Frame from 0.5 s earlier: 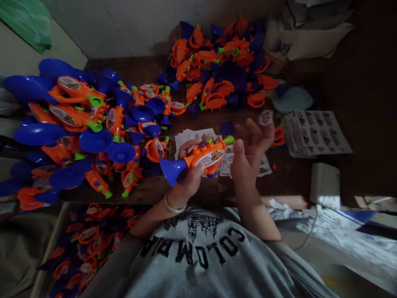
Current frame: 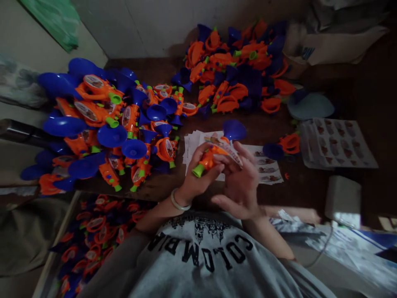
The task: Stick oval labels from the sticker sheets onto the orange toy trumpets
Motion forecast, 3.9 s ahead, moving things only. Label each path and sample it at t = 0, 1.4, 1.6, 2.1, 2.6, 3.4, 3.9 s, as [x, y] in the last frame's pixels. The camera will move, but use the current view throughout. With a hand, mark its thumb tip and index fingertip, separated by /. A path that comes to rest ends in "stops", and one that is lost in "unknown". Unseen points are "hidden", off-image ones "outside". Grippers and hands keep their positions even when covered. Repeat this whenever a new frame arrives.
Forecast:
orange toy trumpet with blue bell: [218, 151] [216, 153] [215, 153] [111, 100] stops
white sticker sheet: [210, 139] [210, 139] [210, 139] [210, 139] [210, 139] [211, 148] [208, 153]
oval label: hidden [218, 160] [216, 159] [110, 101] stops
left hand: [224, 170]/[213, 141] [217, 171]/[214, 147] [216, 173]/[213, 149] [156, 152]/[150, 124] [167, 163]/[159, 130] [206, 153]/[202, 130] [207, 170]/[210, 152]
right hand: [212, 194]/[233, 156] [226, 157]/[228, 154] [226, 151]/[254, 133] [221, 161]/[228, 143] [222, 163]/[230, 144] [217, 163]/[219, 148] [220, 162]/[219, 154]

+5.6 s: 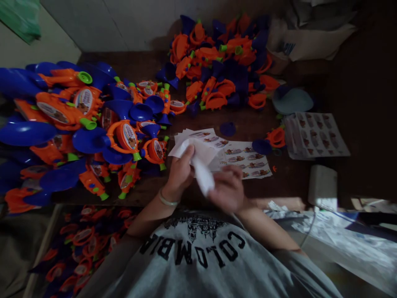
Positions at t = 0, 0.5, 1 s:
small orange toy trumpet with blue bell: [255, 100] [255, 90] [233, 117]
white sticker sheet: [196, 154] [202, 147] [210, 148]
left hand: [195, 142]/[196, 139] [200, 152]/[174, 133] [217, 157]/[202, 132]
right hand: [201, 189]/[198, 188] [238, 82]/[269, 58] [252, 93]/[355, 19]

